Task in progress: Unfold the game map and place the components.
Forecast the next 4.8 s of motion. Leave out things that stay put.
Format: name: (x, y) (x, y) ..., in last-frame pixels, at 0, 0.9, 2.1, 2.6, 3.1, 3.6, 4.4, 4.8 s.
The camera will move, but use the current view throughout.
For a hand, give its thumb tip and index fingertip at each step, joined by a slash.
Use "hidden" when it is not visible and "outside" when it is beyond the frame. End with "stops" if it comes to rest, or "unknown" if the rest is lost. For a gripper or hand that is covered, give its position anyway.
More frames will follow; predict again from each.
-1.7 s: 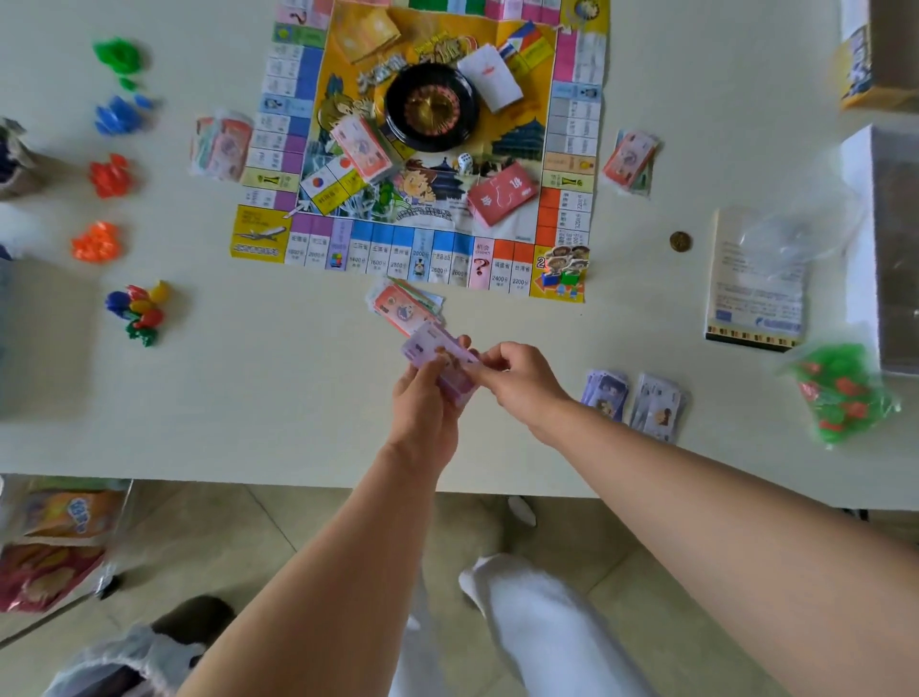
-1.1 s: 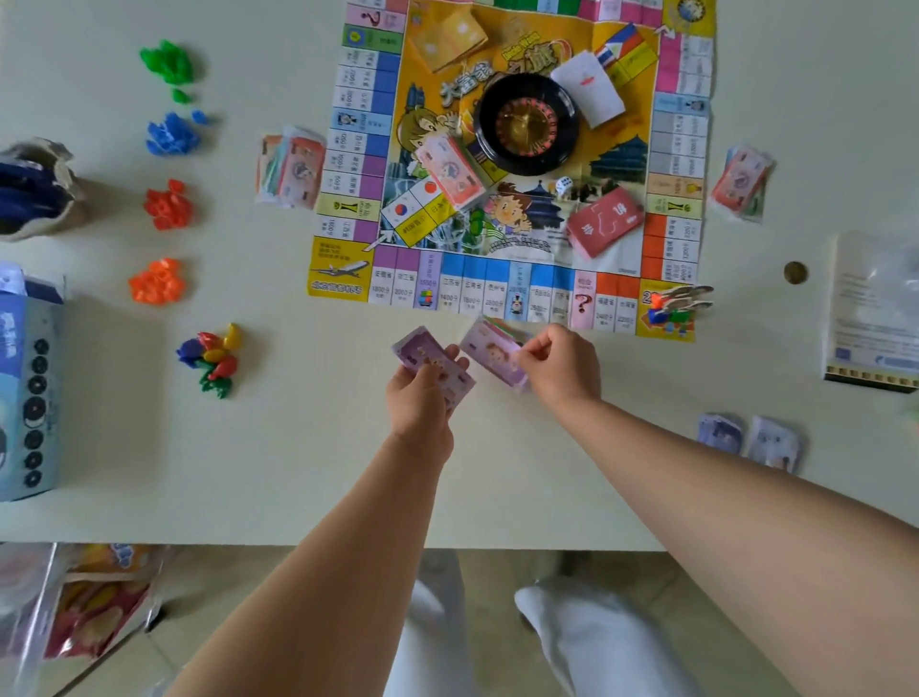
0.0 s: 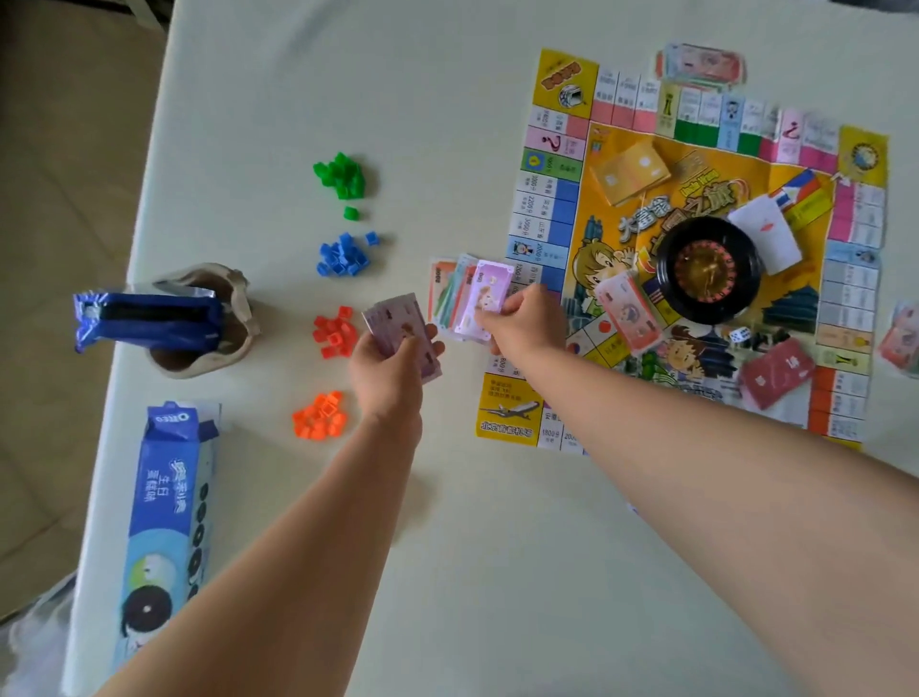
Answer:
stack of pink-purple play money: (402, 333) (605, 188) (763, 140) (881, 281) (861, 310) (713, 328) (628, 302) (633, 306)
pink-purple play banknote: hidden (636, 203) (703, 70) stops
pink-purple play banknote: hidden hidden (787, 143) (913, 326) (906, 327) stops
left hand: (416, 345)/(416, 321) (648, 203)/(636, 194) (797, 148)/(799, 139) (904, 285)/(915, 286) (899, 314)/(905, 312) (727, 334)/(734, 322) (617, 322)/(650, 291) (627, 342)/(644, 312)
right hand: (477, 304)/(502, 307) (661, 196)/(672, 193) (792, 134)/(811, 141) outside (905, 262)/(892, 268) (756, 316)/(744, 329) (656, 337)/(659, 315) (663, 361)/(658, 327)

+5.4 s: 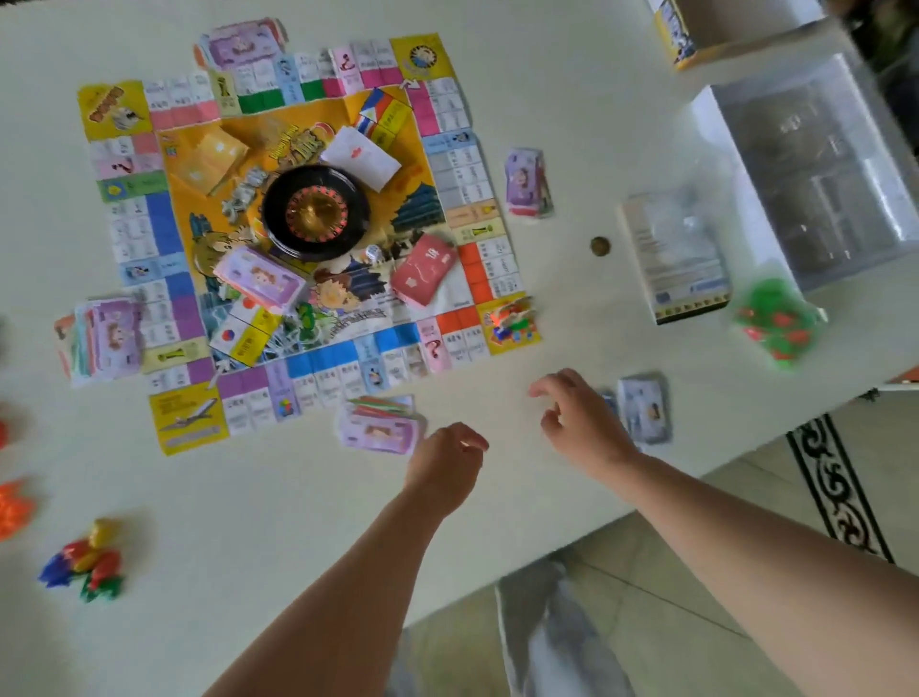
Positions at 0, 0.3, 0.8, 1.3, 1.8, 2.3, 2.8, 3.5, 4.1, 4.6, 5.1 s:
stack of blue-violet play money: (609, 404) (590, 429) (584, 487) (583, 536) (544, 479) (534, 442) (446, 462) (321, 454) (177, 413) (74, 410) (113, 322)
blue-violet play banknote: hidden hidden hidden hidden hidden hidden hidden hidden (151, 409) (67, 345) hidden
left hand: (463, 451)/(490, 451) (546, 477)/(559, 474) (602, 548)/(607, 556) (576, 562)/(584, 562) (528, 502)/(528, 483) (524, 480)/(497, 462) (459, 470)/(449, 447) (323, 465)/(321, 445) (197, 411)/(177, 403) (52, 430)/(58, 403) (128, 322)/(110, 311)
right hand: (552, 415)/(531, 396) (608, 426)/(587, 384) (618, 495)/(589, 445) (606, 527)/(586, 484) (576, 486)/(568, 472) (557, 462)/(565, 468) (485, 468)/(492, 462) (399, 423)/(406, 425) (182, 408)/(207, 402) (118, 328)/(129, 331) (112, 283)/(119, 277)

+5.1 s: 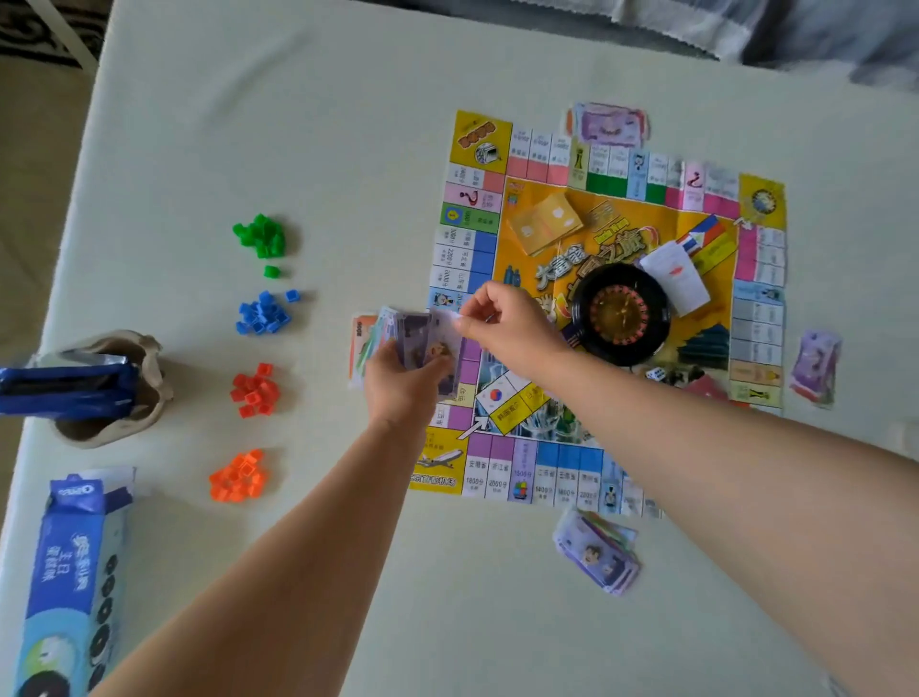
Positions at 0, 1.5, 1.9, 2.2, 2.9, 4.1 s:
stack of blue-violet play money: (411, 339) (689, 198) (794, 290) (795, 329) (624, 373) (551, 354)
blue-violet play banknote: (444, 349) (616, 136) stops
blue-violet play banknote: hidden (711, 198) (828, 338) (826, 369) stops
left hand: (450, 361)/(442, 346) (719, 204)/(717, 203) (804, 292)/(830, 292) (809, 332)/(827, 331) (629, 375)/(628, 364) (604, 459)/(622, 461)
right hand: (454, 319)/(463, 318) (702, 195)/(703, 194) (841, 315)/(843, 321) (845, 347)/(850, 336) (649, 374)/(651, 375) (639, 459)/(624, 438)

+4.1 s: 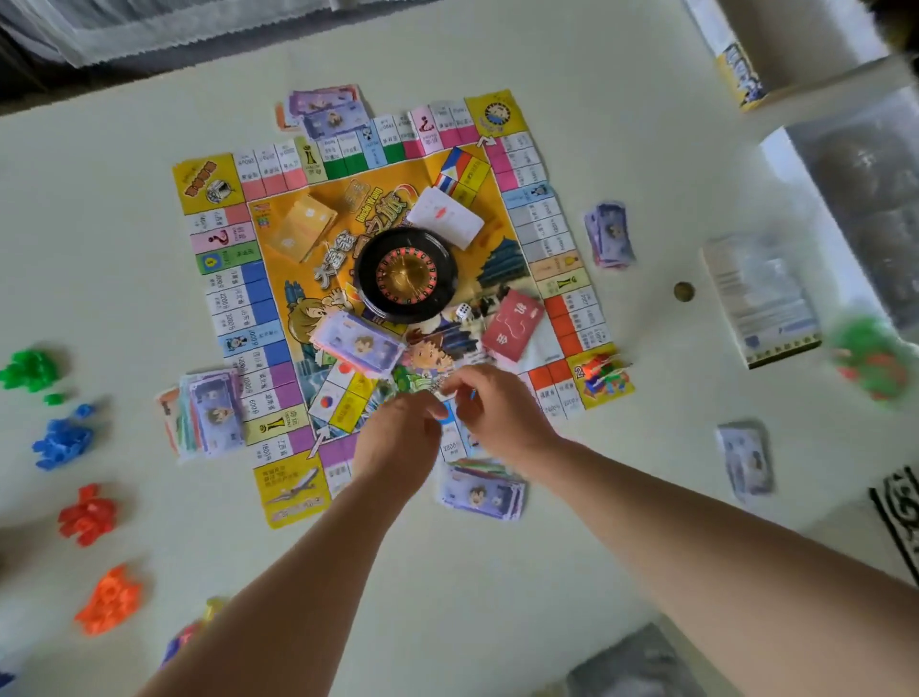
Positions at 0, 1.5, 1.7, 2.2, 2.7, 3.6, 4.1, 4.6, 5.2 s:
stack of grey play money: (745, 458) (739, 549) (733, 545) (682, 492) (651, 482) (434, 523) (357, 493) (184, 474) (228, 371)
grey play banknote: hidden hidden hidden hidden hidden hidden (376, 495) (209, 419) (209, 410)
left hand: (424, 414)/(448, 406) (777, 583)/(776, 589) (752, 572)/(759, 575) (689, 519)/(682, 491) (678, 491)/(685, 478) (451, 533)/(451, 513) (372, 495)/(366, 493) (181, 486)/(180, 464) (242, 371)/(232, 367)
right hand: (461, 397)/(441, 385) (778, 554)/(750, 495) (774, 550)/(760, 524) (723, 502)/(717, 486) (704, 524)/(693, 520) (499, 487)/(514, 488) (389, 482)/(403, 477) (233, 429)/(230, 428) (236, 341)/(237, 328)

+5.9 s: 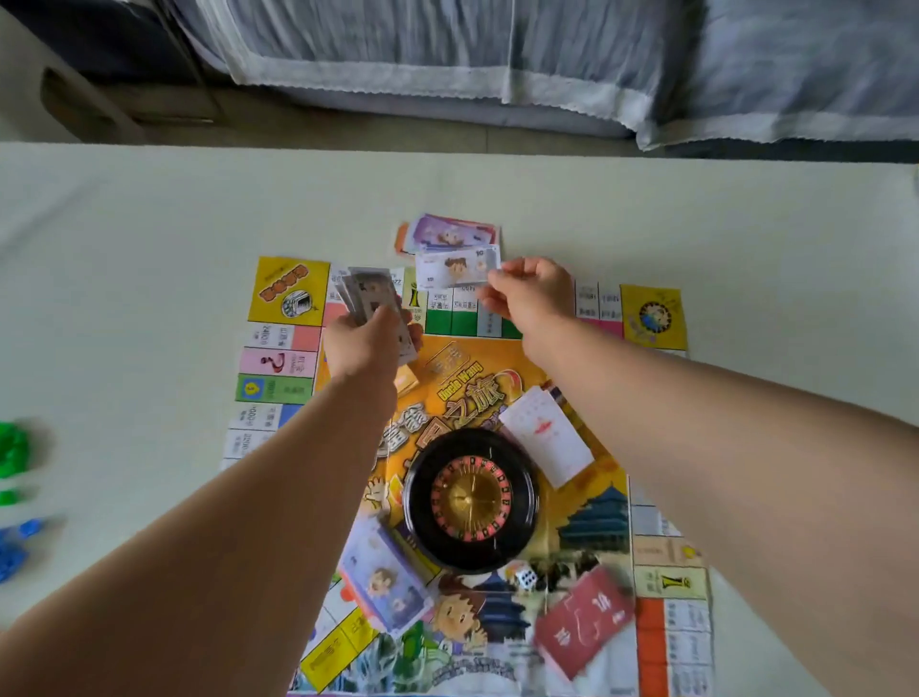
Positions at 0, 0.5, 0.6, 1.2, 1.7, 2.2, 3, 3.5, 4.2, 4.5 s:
stack of grey play money: (376, 305) (507, 307) (566, 336) (707, 489) (623, 550) (411, 611) (374, 550) (369, 556) (370, 574) (370, 574)
grey play banknote: (457, 267) (466, 251) stops
grey play banknote: hidden (551, 307) (613, 349) (762, 537) stops
left hand: (392, 322)/(400, 308) (557, 318)/(552, 320) (592, 354)/(603, 354) (735, 508)/(755, 509) (641, 560)/(634, 572) (368, 618)/(350, 574) (346, 610)/(385, 551) outside outside outside
right hand: (495, 277)/(505, 271) (549, 305)/(555, 318) (603, 336)/(615, 360) (776, 511)/(794, 498) (656, 520)/(653, 549) (432, 638)/(438, 645) (402, 625)/(385, 577) (356, 656)/(348, 622) outside outside

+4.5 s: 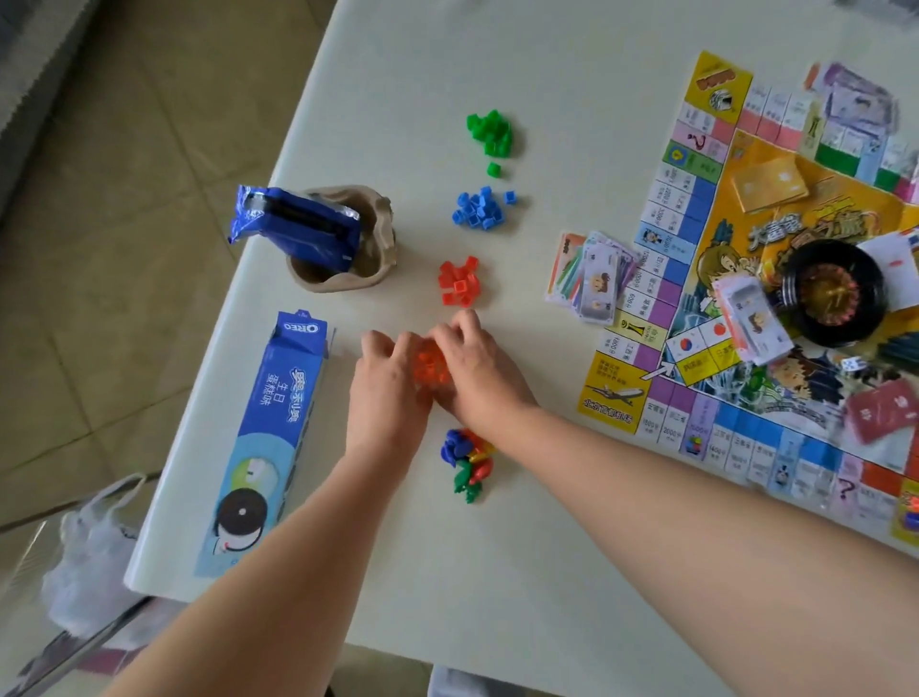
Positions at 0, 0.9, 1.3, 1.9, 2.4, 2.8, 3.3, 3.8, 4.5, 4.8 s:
handful of small orange houses: (422, 364) (432, 373) (422, 370) (401, 384) (408, 374) (412, 367) (383, 396) (606, 456) (848, 574) (854, 581)
handful of small orange houses: (437, 366) (491, 362) (480, 370) (521, 372) (507, 361) (496, 352) (454, 335) (653, 459) (876, 577) (866, 582)
left hand: (422, 383)/(421, 344) (431, 390)/(429, 357) (429, 382)/(427, 345) (393, 370)/(407, 361) (448, 359)/(429, 349) (407, 359)/(421, 367) (387, 374)/(388, 397) (603, 438)/(636, 455) (848, 585)/(849, 571) (829, 594)/(853, 570)
right hand: (441, 383)/(435, 340) (486, 372)/(486, 355) (476, 371)/(475, 353) (521, 355)/(512, 356) (457, 369)/(470, 356) (496, 327)/(484, 341) (437, 326)/(452, 353) (644, 437)/(638, 460) (872, 575)/(872, 571) (868, 601)/(873, 571)

